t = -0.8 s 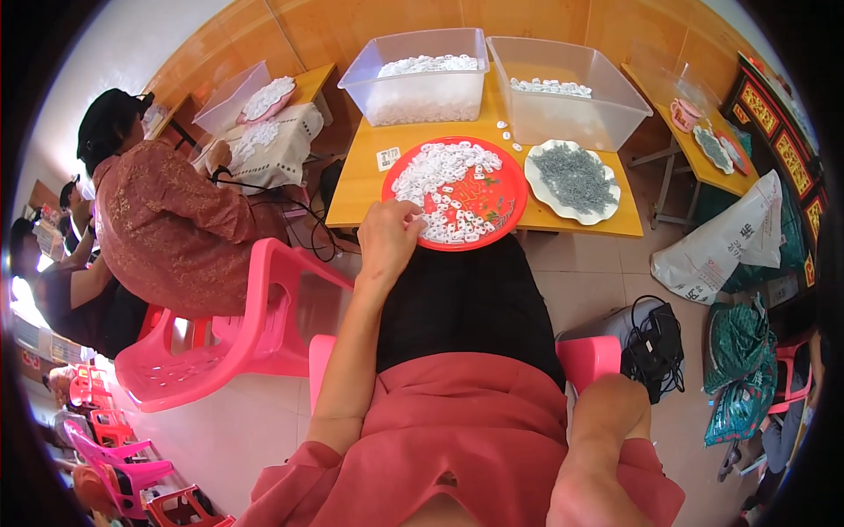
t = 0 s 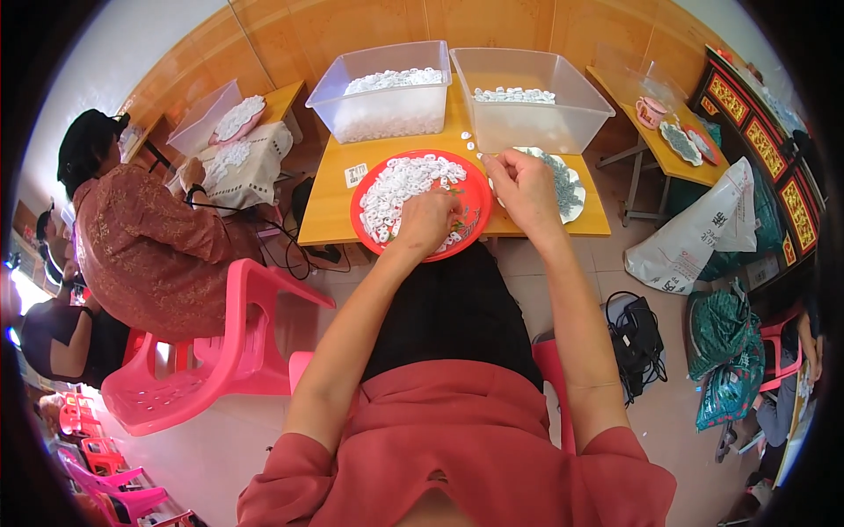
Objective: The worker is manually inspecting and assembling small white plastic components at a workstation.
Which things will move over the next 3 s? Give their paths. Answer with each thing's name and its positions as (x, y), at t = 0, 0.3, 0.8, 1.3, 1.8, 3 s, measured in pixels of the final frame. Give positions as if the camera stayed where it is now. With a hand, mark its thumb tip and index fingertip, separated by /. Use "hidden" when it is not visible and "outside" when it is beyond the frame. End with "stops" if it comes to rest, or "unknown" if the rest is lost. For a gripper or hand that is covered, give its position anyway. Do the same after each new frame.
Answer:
small white plastic component: hidden hidden hidden hidden (430, 191) (383, 214)
left hand: (455, 225)/(456, 223) (460, 227)/(461, 227) (473, 229)/(474, 226) (464, 221)/(460, 216) (433, 205)/(432, 218) (385, 226)/(386, 218)
right hand: (491, 170)/(499, 184) (491, 170)/(501, 183) (490, 173)/(501, 185) (490, 175)/(500, 184) (449, 205)/(446, 196) (417, 208)/(417, 207)

